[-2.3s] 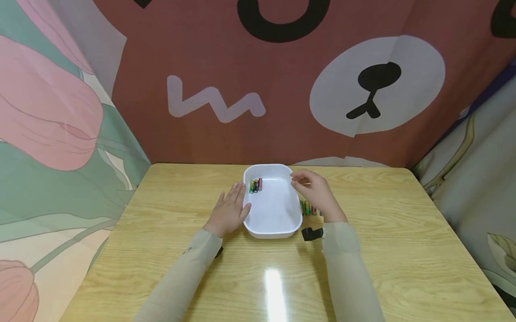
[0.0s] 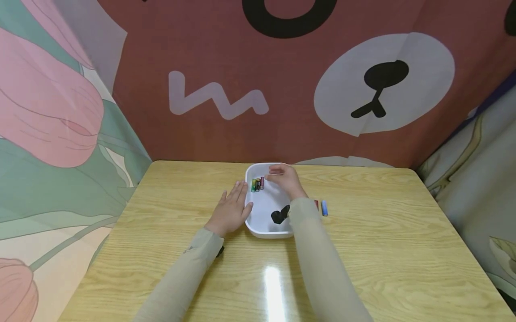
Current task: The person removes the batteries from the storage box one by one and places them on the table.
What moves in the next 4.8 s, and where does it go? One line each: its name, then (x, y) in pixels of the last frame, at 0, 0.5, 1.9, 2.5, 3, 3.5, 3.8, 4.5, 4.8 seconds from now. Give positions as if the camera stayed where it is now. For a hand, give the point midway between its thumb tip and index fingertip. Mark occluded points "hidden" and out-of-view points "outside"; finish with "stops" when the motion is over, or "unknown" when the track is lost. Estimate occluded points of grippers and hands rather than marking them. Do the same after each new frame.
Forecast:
right hand: (269, 172) (267, 175) (264, 182) (263, 183) (264, 181) (262, 179) stops

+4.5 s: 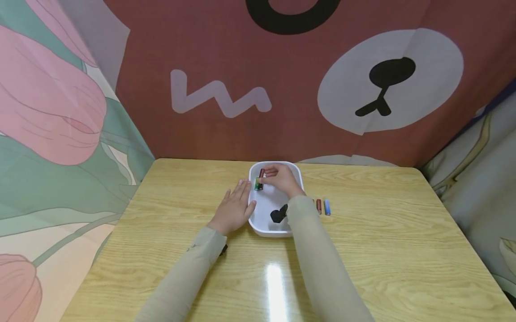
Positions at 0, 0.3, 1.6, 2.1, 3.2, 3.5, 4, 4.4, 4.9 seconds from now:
dark red battery: (261, 174) (263, 173) (276, 171) (286, 171) (307, 181) (311, 183) (318, 186) (326, 189) (332, 194)
right hand: (263, 174) (265, 175) (277, 171) (288, 172) (309, 182) (313, 183) (320, 186) (329, 190) (335, 195)

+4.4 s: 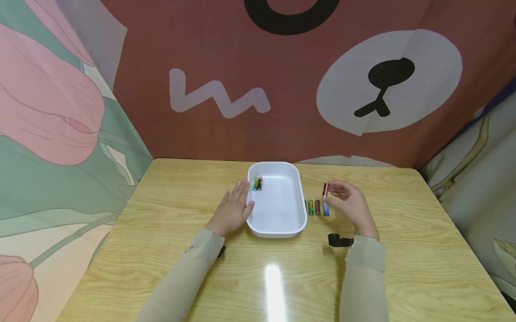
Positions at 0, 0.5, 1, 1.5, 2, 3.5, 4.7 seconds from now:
dark red battery: (325, 190) (330, 194) (333, 200) (333, 205) stops
right hand: (328, 190) (334, 196) (336, 201) (336, 205) (336, 206) (335, 206) (328, 188)

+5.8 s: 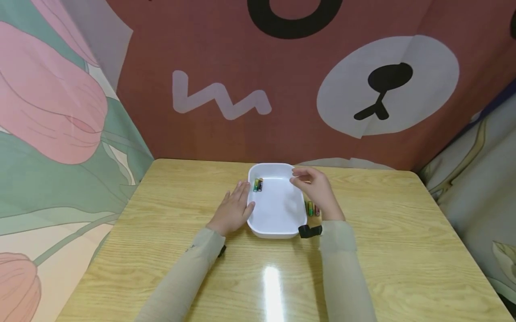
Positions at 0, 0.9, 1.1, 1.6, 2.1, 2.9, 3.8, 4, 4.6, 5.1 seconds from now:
right hand: (294, 175) (275, 168) (271, 169) (266, 172) (263, 179) (262, 183) stops

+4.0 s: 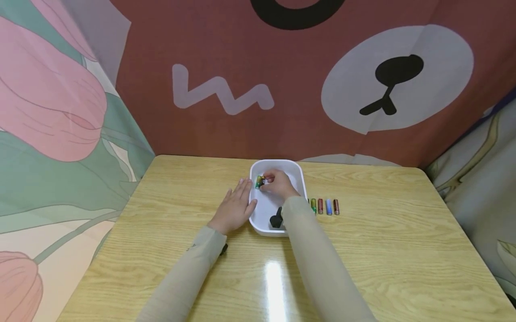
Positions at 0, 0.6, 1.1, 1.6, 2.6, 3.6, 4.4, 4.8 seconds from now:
black and gold battery: (262, 181) (262, 181) (262, 180) (261, 177) (262, 176) (272, 181) (288, 182) (296, 184)
right hand: (264, 182) (264, 182) (263, 181) (263, 178) (265, 176) (274, 181) (289, 183) (297, 184)

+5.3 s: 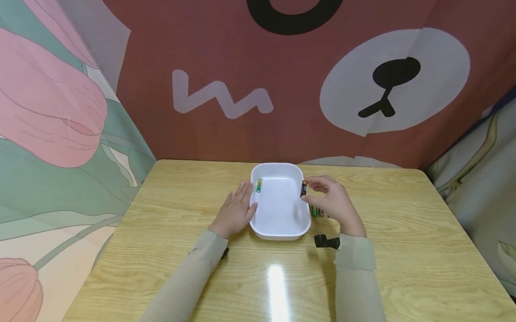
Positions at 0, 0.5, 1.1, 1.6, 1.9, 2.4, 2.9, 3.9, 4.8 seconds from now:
black and gold battery: (304, 188) (314, 188) (325, 190) (334, 194) (340, 196) (345, 201) (348, 204) (346, 208) (346, 209)
right hand: (306, 189) (317, 188) (328, 190) (337, 193) (342, 196) (348, 200) (351, 204) (348, 208) (348, 209)

